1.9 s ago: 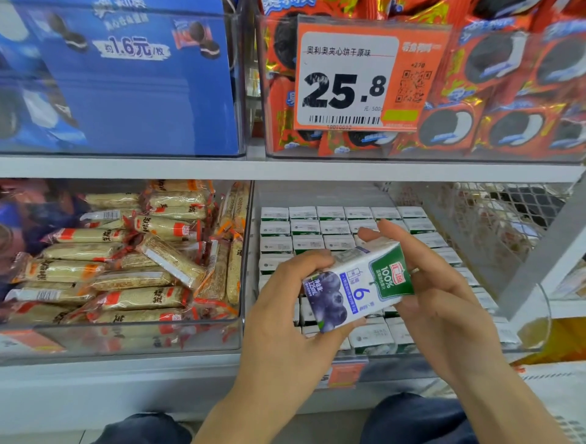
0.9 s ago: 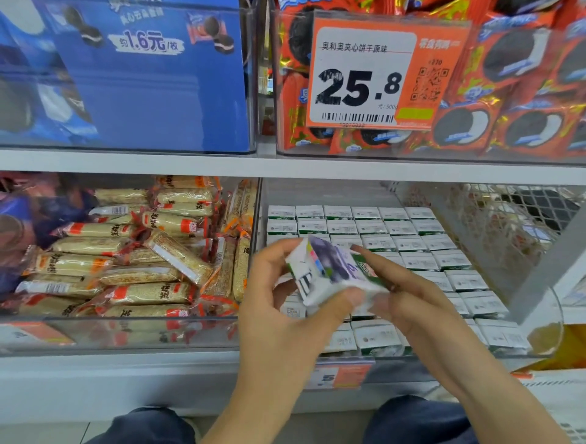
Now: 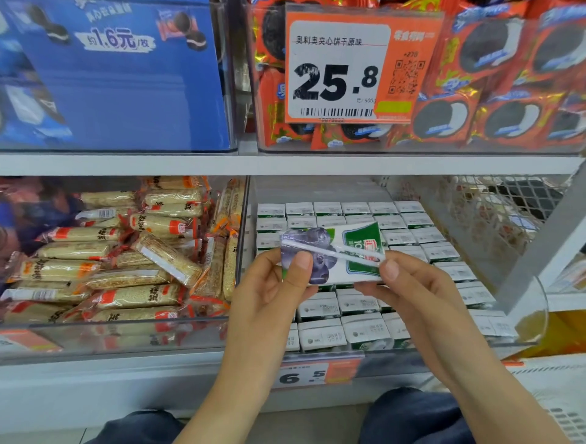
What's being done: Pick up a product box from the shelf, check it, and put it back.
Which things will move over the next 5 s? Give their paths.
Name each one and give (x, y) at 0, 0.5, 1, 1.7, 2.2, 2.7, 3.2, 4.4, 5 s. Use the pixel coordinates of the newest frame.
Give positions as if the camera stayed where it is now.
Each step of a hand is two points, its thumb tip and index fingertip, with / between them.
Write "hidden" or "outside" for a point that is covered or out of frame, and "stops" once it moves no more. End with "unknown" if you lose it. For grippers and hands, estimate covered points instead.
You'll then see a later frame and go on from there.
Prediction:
blueberry juice carton: (332, 255) (334, 256) (354, 246) (315, 241) (306, 258) stops
blueberry juice carton: hidden hidden (313, 279) (313, 279) (313, 279) (313, 279) (323, 249) (370, 274) (351, 261)
left hand: (307, 265)/(314, 251) (297, 266)/(329, 276) (307, 272)/(296, 233) (273, 276)/(239, 218) (270, 273)/(249, 222) (268, 272)/(242, 220) (272, 274)/(244, 219) (347, 281)/(351, 272) (340, 285)/(332, 237)
right hand: (390, 276)/(350, 261) (374, 281)/(364, 250) (376, 246)/(377, 219) (299, 248)/(295, 211) (300, 257)/(293, 249) (302, 287)/(299, 261) (331, 222)/(338, 223) (378, 273)/(373, 251) (369, 272)/(368, 215)

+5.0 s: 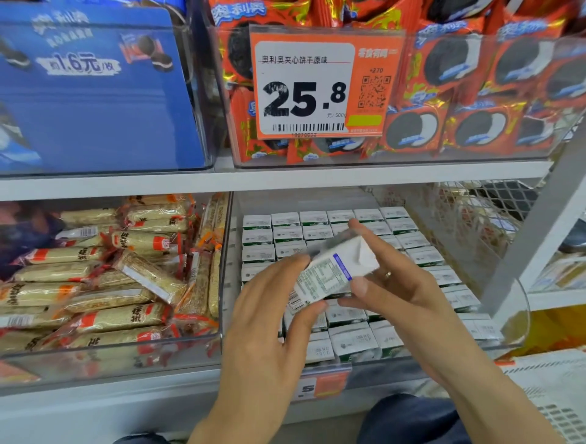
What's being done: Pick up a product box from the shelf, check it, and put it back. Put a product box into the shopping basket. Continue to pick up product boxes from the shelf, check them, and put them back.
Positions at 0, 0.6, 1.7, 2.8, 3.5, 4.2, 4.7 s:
blueberry juice carton: (331, 274) (342, 276) outside outside hidden hidden hidden
blueberry juice carton: (305, 318) (305, 318) (305, 318) (305, 318) (305, 318) (309, 291) (363, 299)
left hand: (321, 298)/(312, 250) (346, 312)/(323, 248) outside/(483, 428) (515, 409)/(510, 397) (267, 269)/(272, 250) (269, 274)/(277, 259) (357, 289)/(359, 286)
right hand: (350, 284)/(347, 226) (356, 301)/(352, 239) outside (556, 423)/(546, 409) (300, 309)/(293, 278) (308, 275)/(309, 270) (366, 264)/(358, 273)

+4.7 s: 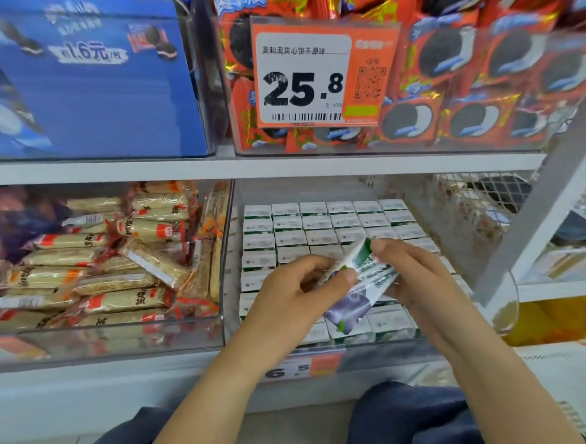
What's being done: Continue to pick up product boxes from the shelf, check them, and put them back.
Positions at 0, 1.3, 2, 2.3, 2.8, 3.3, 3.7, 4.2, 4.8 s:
blueberry juice carton: (357, 284) (343, 264) (336, 248) (325, 252) (307, 239) (317, 248) (319, 247) (306, 249) (314, 272)
left hand: (352, 274)/(354, 272) (339, 271)/(351, 250) (327, 264)/(338, 253) (327, 281)/(325, 245) (322, 274)/(326, 250) (323, 281)/(304, 228) (328, 278)/(308, 228) (331, 289)/(309, 210) (260, 262)/(246, 222)
right hand: (360, 251)/(353, 259) (344, 258)/(340, 237) (361, 245)/(353, 224) (344, 260)/(342, 219) (333, 267)/(335, 232) (351, 261)/(353, 232) (347, 266)/(357, 229) (327, 275)/(326, 222) (301, 284)/(314, 248)

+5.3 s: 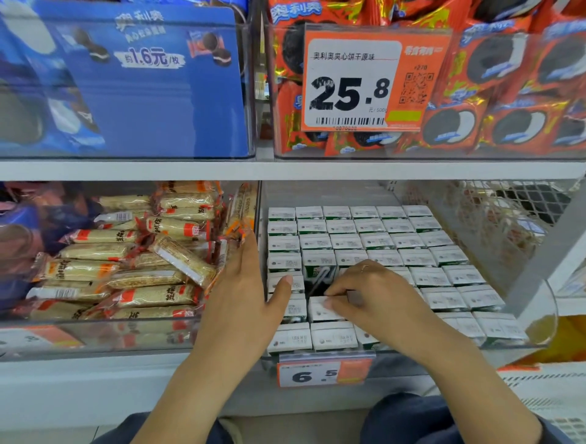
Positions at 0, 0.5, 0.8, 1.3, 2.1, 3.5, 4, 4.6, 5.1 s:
blueberry juice carton: (333, 337) (330, 336) (330, 335) (331, 317) (374, 294) (351, 265) (349, 274) (353, 265) (362, 270)
left hand: (291, 271)/(250, 220) (287, 269)/(251, 224) (285, 270)/(251, 223) (283, 274)/(251, 220) (401, 335)/(386, 271) (379, 298)/(345, 244) (377, 302)/(350, 252) (367, 288)/(353, 257) (352, 296)/(342, 243)
right hand: (319, 298)/(317, 291) (318, 343)/(312, 315) (314, 339)/(314, 311) (324, 328)/(329, 302) (389, 261)/(384, 264) (385, 270)/(364, 231) (372, 267)/(356, 245) (392, 269)/(371, 240) (385, 272)/(378, 224)

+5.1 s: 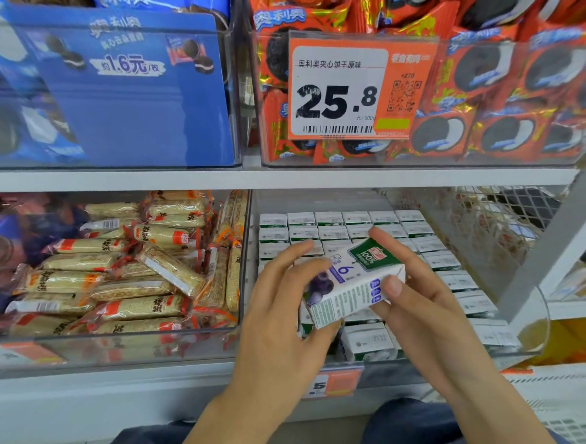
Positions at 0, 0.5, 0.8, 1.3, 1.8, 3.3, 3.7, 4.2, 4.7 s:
blueberry juice carton: (353, 280) (329, 283) (326, 277) (348, 303) (340, 329) (341, 347) stops
blueberry juice carton: (368, 341) (368, 341) (368, 341) (368, 341) (368, 341) (368, 341) (369, 342) (414, 306) (381, 274)
left hand: (343, 307)/(332, 253) (358, 306)/(326, 244) (348, 299)/(314, 242) (273, 266)/(256, 231) (283, 268)/(260, 233) (339, 299)/(343, 273) (349, 295)/(337, 300) (350, 279)/(365, 279) (398, 294)/(384, 267)
right hand: (375, 282)/(368, 233) (354, 283)/(334, 262) (349, 304)/(338, 258) (351, 315)/(358, 267) (337, 350)/(321, 285) (366, 329)/(365, 322) (365, 353)/(352, 316) (416, 292)/(427, 280) (419, 267)/(396, 245)

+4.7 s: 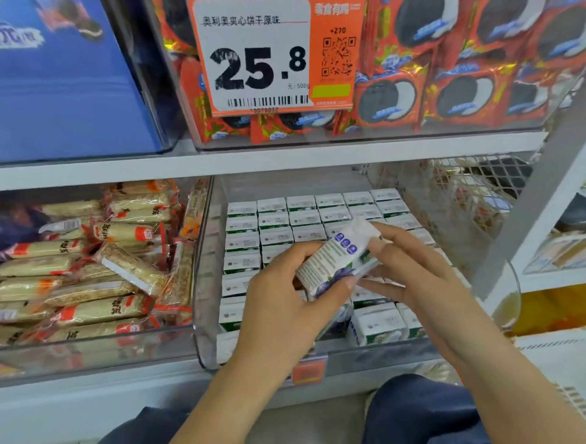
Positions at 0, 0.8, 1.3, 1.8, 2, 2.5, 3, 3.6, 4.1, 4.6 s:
blueberry juice carton: (339, 259) (352, 256) (342, 251) (330, 256) (328, 251) (327, 243) (334, 242) (344, 257) (343, 287) (369, 265)
left hand: (358, 279)/(344, 252) (355, 276)/(343, 239) (325, 247)/(332, 236) (351, 282)/(331, 244) (353, 280)/(327, 233) (357, 274)/(328, 221) (343, 279)/(302, 209) (346, 283)/(321, 212) (329, 308)/(337, 254) (383, 312)/(363, 234)
right hand: (376, 250)/(355, 228) (349, 244)/(359, 219) (360, 254)/(346, 243) (343, 272)/(343, 243) (341, 276)/(345, 239) (347, 265)/(345, 234) (353, 285)/(363, 227) (365, 287)/(363, 229) (326, 312)/(342, 221) (393, 239)/(371, 227)

